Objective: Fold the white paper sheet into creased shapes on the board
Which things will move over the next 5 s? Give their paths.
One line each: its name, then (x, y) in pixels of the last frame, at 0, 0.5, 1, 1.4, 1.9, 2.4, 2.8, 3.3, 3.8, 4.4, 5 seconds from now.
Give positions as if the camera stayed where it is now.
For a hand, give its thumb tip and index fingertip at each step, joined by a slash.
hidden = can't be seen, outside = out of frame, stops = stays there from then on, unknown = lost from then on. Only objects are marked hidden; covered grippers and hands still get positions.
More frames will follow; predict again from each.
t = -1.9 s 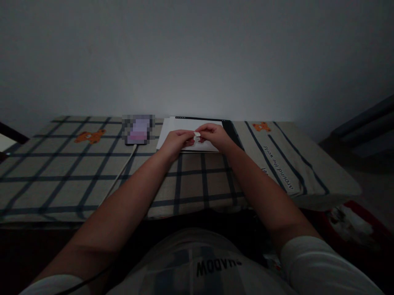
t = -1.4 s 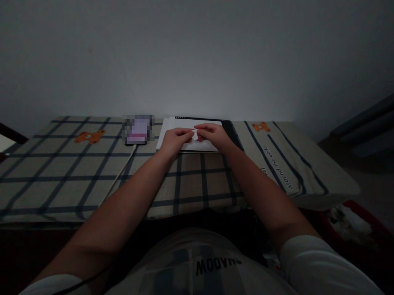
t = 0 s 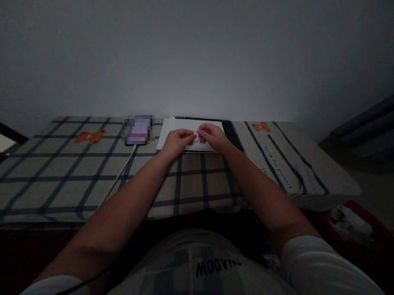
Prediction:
small folded white paper: (196, 137) (196, 135) (196, 135) (197, 135) (198, 136) (205, 133) (242, 127) (242, 130) stops
left hand: (198, 136)/(195, 137) (199, 137)/(195, 137) (200, 136)/(197, 137) (198, 135)/(197, 141) (195, 137)/(195, 142) (194, 139)/(195, 138) (212, 152)/(211, 145) (213, 149)/(212, 145) (203, 138)/(202, 140) (189, 130)/(191, 127) (195, 134)/(200, 130)
right hand: (194, 131)/(199, 134) (194, 130)/(200, 132) (195, 129)/(200, 130) (196, 128)/(201, 130) (198, 131)/(201, 132) (209, 129)/(209, 131) (247, 129)/(243, 130) (247, 131)/(246, 129) (220, 118)/(216, 128) (214, 124)/(214, 124) (209, 128)/(209, 123)

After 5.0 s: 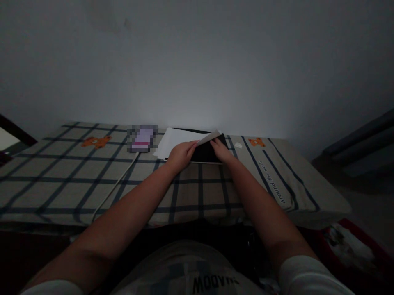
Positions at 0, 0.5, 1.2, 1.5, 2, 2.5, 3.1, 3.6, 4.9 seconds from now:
white lined paper sheets: (186, 138) (186, 139) (201, 145) (201, 144) (202, 153) (200, 164) (202, 163) (204, 161) (206, 157)
left hand: (196, 145)/(200, 142) (195, 147)/(197, 145) (189, 136)/(174, 122) (197, 143)/(187, 126) (188, 135)/(187, 135) (192, 141)/(191, 141) (190, 140)/(187, 133) (190, 141)/(188, 138) (186, 136)/(189, 137)
right hand: (209, 140)/(209, 135) (214, 139)/(213, 141) (214, 139)/(213, 139) (211, 140)/(211, 140) (221, 130)/(219, 138) (210, 140)/(211, 142) (211, 139)/(213, 143) (212, 138)/(215, 143) (214, 137)/(216, 142)

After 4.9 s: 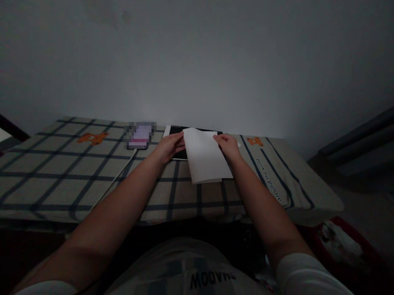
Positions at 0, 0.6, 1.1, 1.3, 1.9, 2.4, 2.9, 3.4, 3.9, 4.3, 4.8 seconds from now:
white lined paper sheets: (204, 156) (199, 155) (201, 156) (199, 155) (201, 153) (201, 152) (200, 152) (202, 152) (200, 153) (200, 153) (201, 148)
left hand: (185, 133)/(187, 134) (184, 135)/(184, 136) (186, 137)/(187, 138) (185, 135)/(185, 135) (187, 139)/(186, 141) (188, 139)/(186, 141) (188, 140)/(185, 142) (189, 141)/(184, 144) (188, 141)/(185, 143) (187, 141)/(185, 143) (186, 137)/(185, 139)

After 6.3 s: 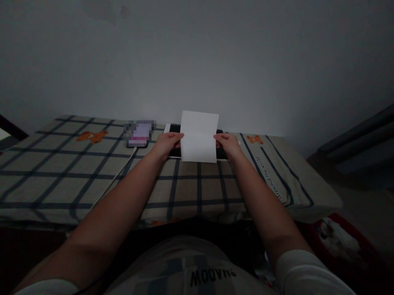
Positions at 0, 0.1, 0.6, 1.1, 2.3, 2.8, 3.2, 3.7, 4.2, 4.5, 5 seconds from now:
white lined paper sheets: (199, 137) (198, 136) (201, 134) (196, 128) (202, 124) (198, 120) (197, 121) (197, 117) (200, 115) (198, 119) (197, 119)
left hand: (185, 134)/(183, 137) (184, 134)/(182, 137) (186, 136)/(183, 138) (182, 133)/(180, 135) (188, 139)/(189, 141) (186, 136)/(184, 139) (185, 135)/(186, 137) (183, 136)/(185, 137) (184, 136)/(186, 137) (187, 142)/(191, 139) (185, 136)/(186, 137)

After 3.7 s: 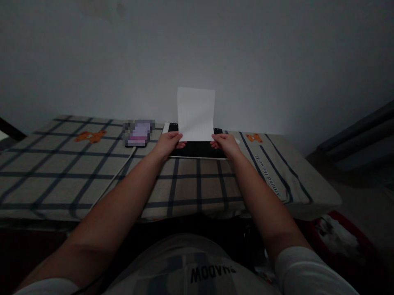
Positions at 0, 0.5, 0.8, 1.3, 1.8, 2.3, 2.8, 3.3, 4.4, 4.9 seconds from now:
white lined paper sheets: (196, 116) (199, 113) (198, 118) (196, 118) (196, 118) (198, 126) (196, 126) (194, 131) (198, 142) (196, 146)

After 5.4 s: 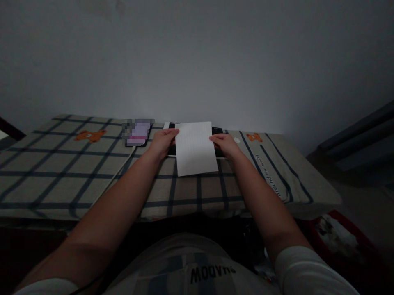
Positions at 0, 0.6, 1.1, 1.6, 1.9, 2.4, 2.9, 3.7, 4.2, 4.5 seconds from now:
white lined paper sheets: (195, 148) (196, 153) (197, 155) (199, 155) (200, 152) (199, 150) (196, 144) (198, 139) (197, 135) (196, 133)
left hand: (182, 129)/(180, 132) (184, 132)/(182, 134) (181, 131)/(181, 132) (183, 131)/(181, 135) (185, 135)/(183, 136) (186, 137)/(183, 138) (181, 131)/(180, 132) (183, 131)/(182, 133) (183, 135)/(182, 136) (180, 133)/(181, 135)

